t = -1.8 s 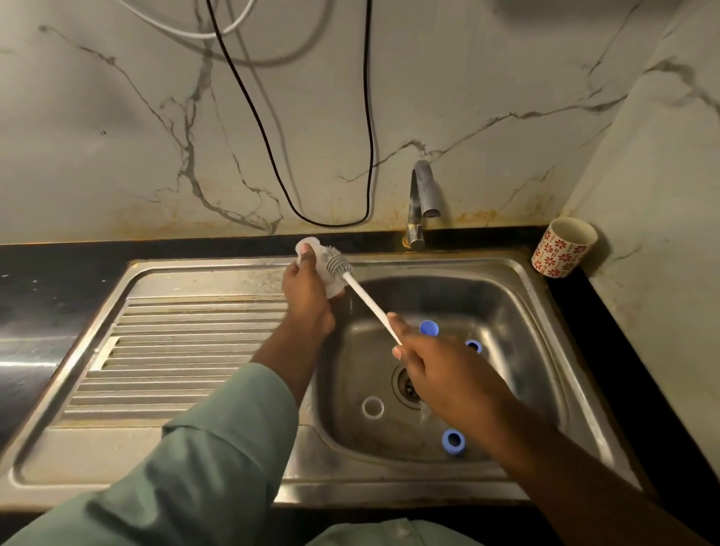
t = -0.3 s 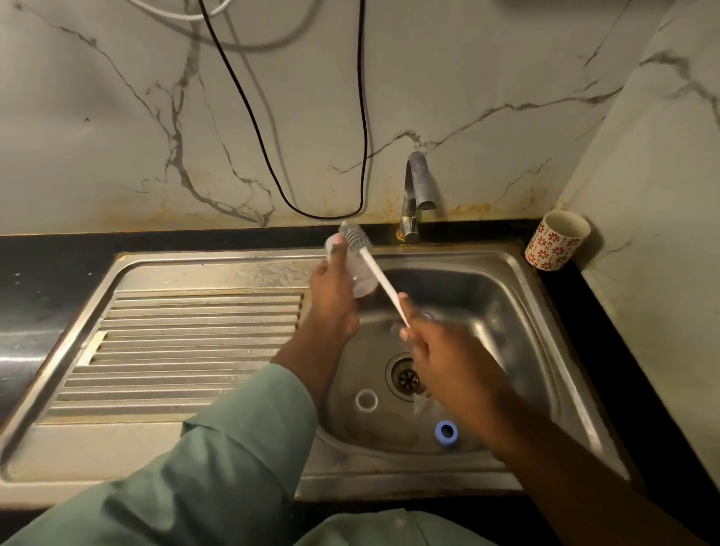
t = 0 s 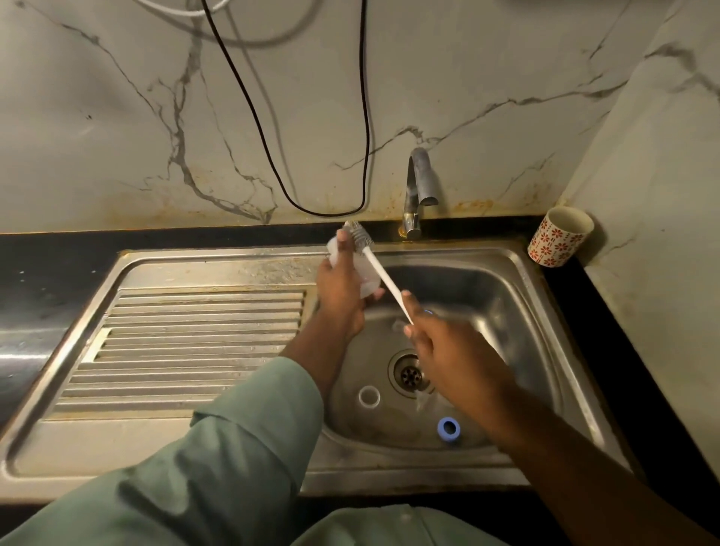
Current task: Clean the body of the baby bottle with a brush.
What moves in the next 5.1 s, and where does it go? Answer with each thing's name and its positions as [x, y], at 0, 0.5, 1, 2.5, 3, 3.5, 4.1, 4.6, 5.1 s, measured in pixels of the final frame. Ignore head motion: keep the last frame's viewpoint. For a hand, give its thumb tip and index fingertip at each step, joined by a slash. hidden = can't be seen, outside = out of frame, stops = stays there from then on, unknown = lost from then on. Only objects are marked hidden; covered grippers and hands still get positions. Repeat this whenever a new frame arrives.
white and grey bottle brush: [401, 302] [402, 321] [401, 310] [396, 312] [405, 329] [393, 306] [399, 312] [396, 304] [402, 304]
clear baby bottle with blue print: [358, 268] [332, 256] [341, 257] [342, 264] [339, 269] [347, 267] [339, 258] [350, 258] [352, 261]
left hand: [344, 230]/[351, 254] [329, 235]/[331, 249] [340, 228]/[331, 251] [320, 249]/[328, 253] [343, 246]/[331, 259] [342, 231]/[330, 258] [347, 234]/[336, 252] [352, 234]/[345, 254] [347, 240]/[347, 256]
right hand: [408, 323]/[402, 285] [407, 346]/[397, 307] [409, 332]/[399, 295] [398, 336]/[391, 298] [410, 350]/[403, 314] [400, 329]/[395, 293] [404, 335]/[398, 300] [400, 323]/[397, 287] [407, 320]/[400, 286]

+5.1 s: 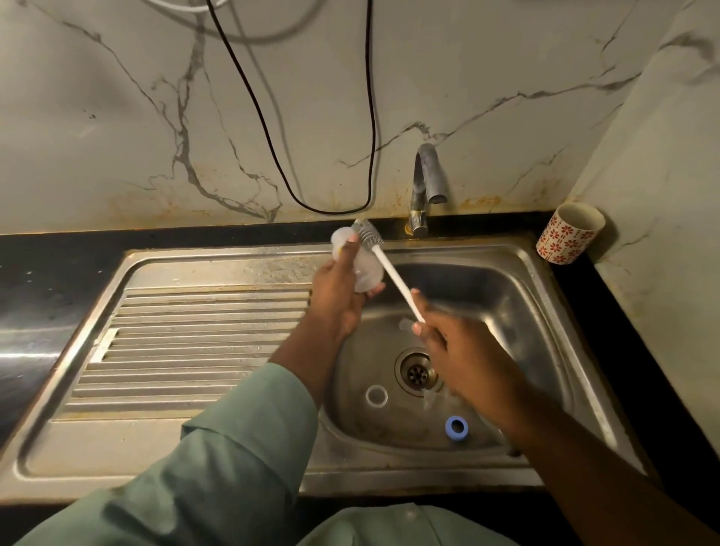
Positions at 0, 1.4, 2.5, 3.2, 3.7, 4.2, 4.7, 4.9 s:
white and grey bottle brush: [412, 304] [421, 303] [459, 329] [451, 340] [464, 351] [481, 344] [469, 324] [460, 309]
clear baby bottle with blue print: [359, 260] [359, 258] [376, 308] [366, 318] [359, 324] stops
frosted clear baby bottle: [377, 396] [377, 396] [377, 396] [377, 396] [366, 348] [352, 284] [337, 273] [363, 272]
left hand: [354, 239]/[354, 255] [351, 245]/[331, 255] [383, 317]/[371, 288] [361, 335]/[374, 310] [387, 398]/[391, 382] [343, 284]/[359, 286] [342, 268]/[314, 263] [367, 270]/[343, 258]
right hand: [417, 321]/[410, 286] [425, 321]/[416, 295] [459, 335]/[452, 318] [450, 345]/[444, 328] [451, 357]/[450, 329] [482, 369]/[467, 324] [474, 343]/[457, 294] [471, 329]/[468, 299]

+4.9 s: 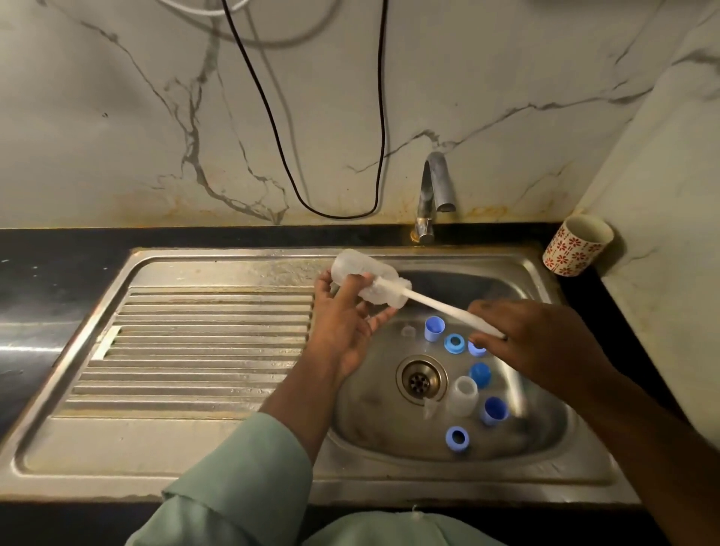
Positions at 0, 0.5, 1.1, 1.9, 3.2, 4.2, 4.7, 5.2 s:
white and grey bottle brush: [466, 319] [471, 297] [458, 305] [450, 312] [433, 322] [418, 360] [406, 359] [368, 336]
frosted clear baby bottle: [369, 278] [362, 285] [355, 284] [355, 301] [323, 315] [327, 312] [317, 303] [290, 249]
left hand: [373, 277]/[349, 263] [345, 275]/[331, 267] [335, 266]/[330, 264] [338, 284]/[340, 281] [303, 295]/[312, 299] [319, 284]/[308, 285] [306, 272]/[293, 274] [271, 219]/[261, 218]
right hand: [476, 340]/[475, 309] [479, 305]/[485, 289] [456, 308]/[458, 304] [453, 316]/[451, 318] [456, 332]/[466, 324] [433, 369]/[456, 395] [416, 356]/[436, 389] [385, 374]/[384, 397]

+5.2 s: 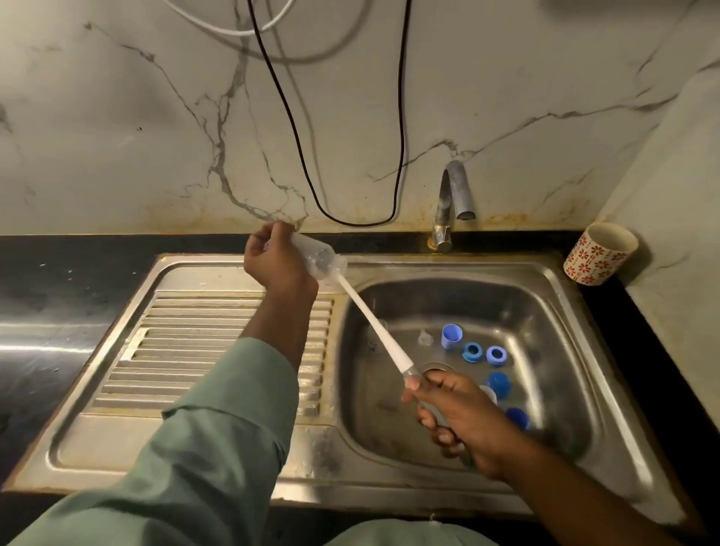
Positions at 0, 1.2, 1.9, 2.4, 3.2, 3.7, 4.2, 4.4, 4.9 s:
white and grey bottle brush: [388, 342] [452, 250] [424, 311] [437, 271] [452, 305] [465, 298] [459, 308] [449, 309] [445, 310]
frosted clear baby bottle: [312, 256] [341, 303] [321, 305] [320, 292] [336, 300] [339, 287] [341, 292] [334, 288] [329, 293]
left hand: [294, 226]/[284, 225] [328, 278]/[329, 287] [299, 279]/[301, 295] [301, 280]/[307, 283] [328, 268]/[329, 272] [333, 261]/[331, 270] [335, 260]/[334, 264] [327, 261]/[328, 256] [324, 263]/[324, 264]
right hand: [405, 380]/[405, 403] [503, 223]/[513, 203] [476, 336]/[482, 307] [491, 255]/[500, 272] [503, 303]/[510, 305] [525, 302]/[533, 306] [501, 316]/[524, 334] [495, 322]/[515, 341] [487, 317]/[517, 330]

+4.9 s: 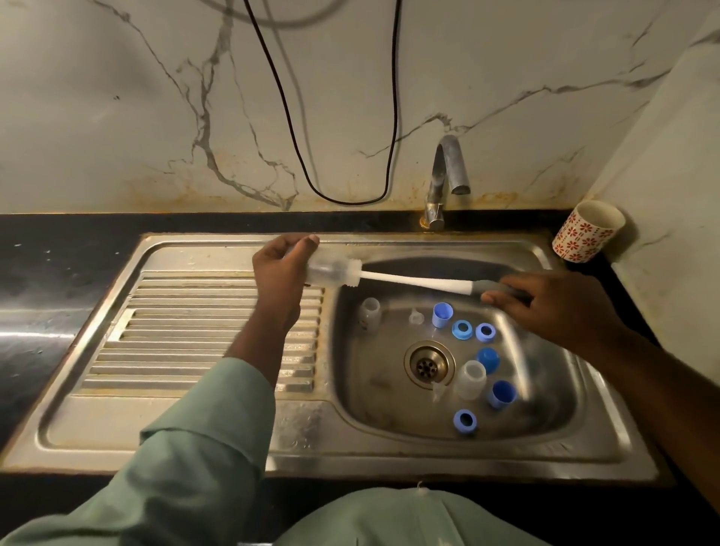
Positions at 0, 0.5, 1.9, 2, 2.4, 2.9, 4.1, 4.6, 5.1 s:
white and grey bottle brush: [439, 285] [443, 284] [437, 309] [435, 306] [434, 304] [434, 302] [430, 299] [421, 308] [418, 307]
frosted clear baby bottle: [323, 269] [332, 252] [314, 270] [314, 271] [316, 271] [318, 272] [307, 265] [300, 263] [303, 255]
left hand: [317, 239]/[318, 240] [320, 241]/[289, 235] [301, 241]/[292, 235] [301, 242]/[293, 237] [301, 245]/[294, 240] [301, 244]/[291, 239] [292, 238]/[283, 232] [289, 232]/[226, 240] [285, 225]/[254, 246]
right hand: [481, 291]/[508, 303] [487, 304]/[499, 317] [506, 322]/[495, 321] [494, 343]/[493, 311] [480, 337]/[485, 297] [486, 331]/[489, 306] [478, 321]/[486, 303] [457, 346]/[469, 319] [442, 352]/[450, 324]

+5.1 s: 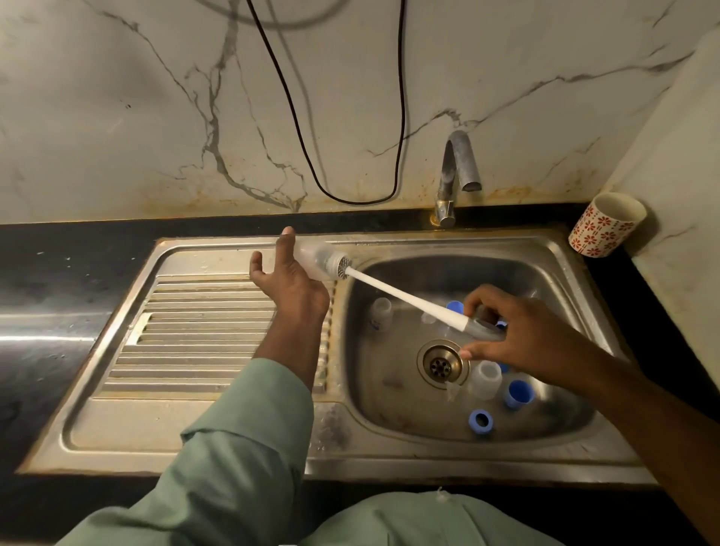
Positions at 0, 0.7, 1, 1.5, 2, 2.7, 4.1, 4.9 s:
white and grey bottle brush: [430, 307] [427, 302] [434, 327] [447, 287] [445, 316] [454, 306] [421, 299] [431, 279]
frosted clear baby bottle: [313, 257] [327, 280] [329, 265] [325, 273] [295, 255] [270, 256] [337, 264] [364, 265]
left hand: [294, 227]/[264, 249] [302, 234]/[302, 280] [308, 228]/[324, 250] [303, 246]/[328, 264] [282, 223]/[256, 247] [280, 223]/[263, 249] [345, 247]/[323, 253] [355, 245]/[354, 260]
right hand: [455, 353]/[463, 324] [463, 326]/[473, 311] [457, 333]/[457, 364] [475, 294]/[487, 287] [456, 326]/[466, 342] [484, 322]/[475, 337] [441, 323]/[421, 276] [452, 302]/[433, 257]

